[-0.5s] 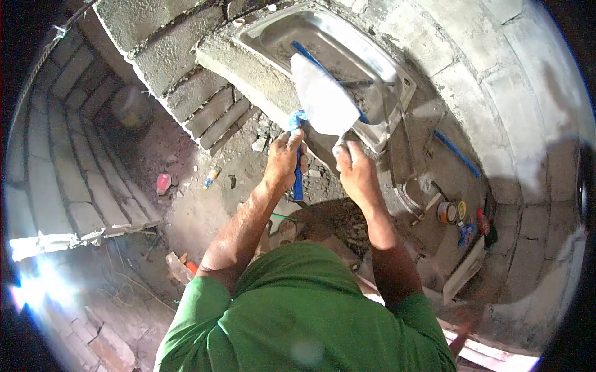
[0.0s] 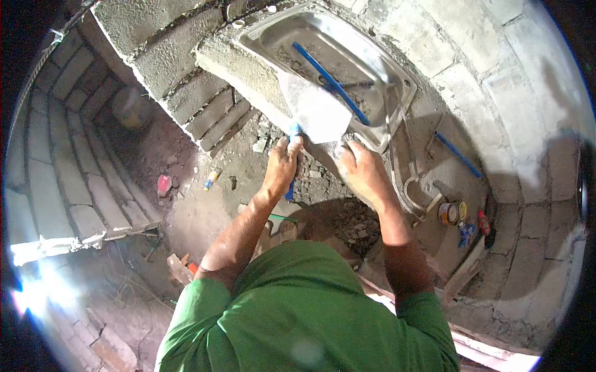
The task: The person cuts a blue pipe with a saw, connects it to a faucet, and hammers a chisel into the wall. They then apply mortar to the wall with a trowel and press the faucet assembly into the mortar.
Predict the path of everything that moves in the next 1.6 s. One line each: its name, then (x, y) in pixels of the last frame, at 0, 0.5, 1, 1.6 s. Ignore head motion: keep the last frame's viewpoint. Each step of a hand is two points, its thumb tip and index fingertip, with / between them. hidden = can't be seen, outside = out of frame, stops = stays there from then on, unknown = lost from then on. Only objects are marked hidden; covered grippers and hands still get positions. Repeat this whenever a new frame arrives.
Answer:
metal masonry trowel: (319, 112) (316, 111) (307, 118) (429, 108)
blue pipe and faucet assembly: (295, 133) (295, 131) (293, 133) (335, 118)
left hand: (301, 138)/(302, 149) (299, 138)/(297, 148) (301, 140)/(299, 149) (344, 142)/(335, 136)
right hand: (345, 146)/(349, 143) (346, 155)/(351, 137) (343, 153)/(345, 139) (415, 165)/(419, 154)

